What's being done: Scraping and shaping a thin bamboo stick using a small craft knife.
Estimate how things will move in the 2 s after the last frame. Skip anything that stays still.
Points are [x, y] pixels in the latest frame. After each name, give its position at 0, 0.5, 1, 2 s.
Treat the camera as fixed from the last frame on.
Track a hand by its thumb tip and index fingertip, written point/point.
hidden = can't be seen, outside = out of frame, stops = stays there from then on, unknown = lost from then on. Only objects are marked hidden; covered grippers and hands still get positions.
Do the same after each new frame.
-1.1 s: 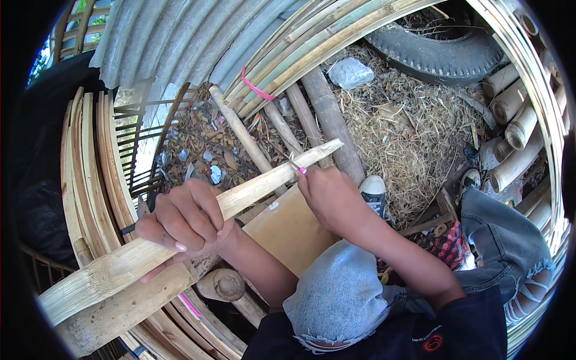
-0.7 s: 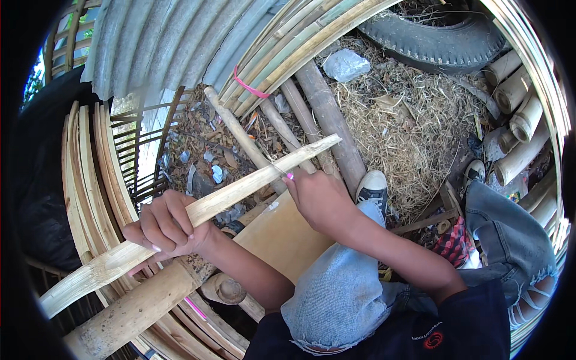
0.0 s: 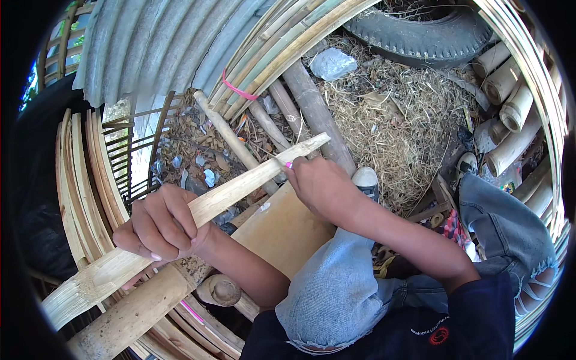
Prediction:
long flat pale bamboo stick: [203, 209] [218, 202] [163, 180] hidden
small pink-handled craft knife: [285, 165] [356, 151] [323, 115] [519, 195]
left hand: [121, 286]/[151, 252] [125, 280]/[160, 247] [132, 213]/[136, 208] unknown
right hand: [294, 169]/[306, 176] [363, 156]/[367, 160] [315, 151]/[320, 123] [435, 226]/[492, 221]

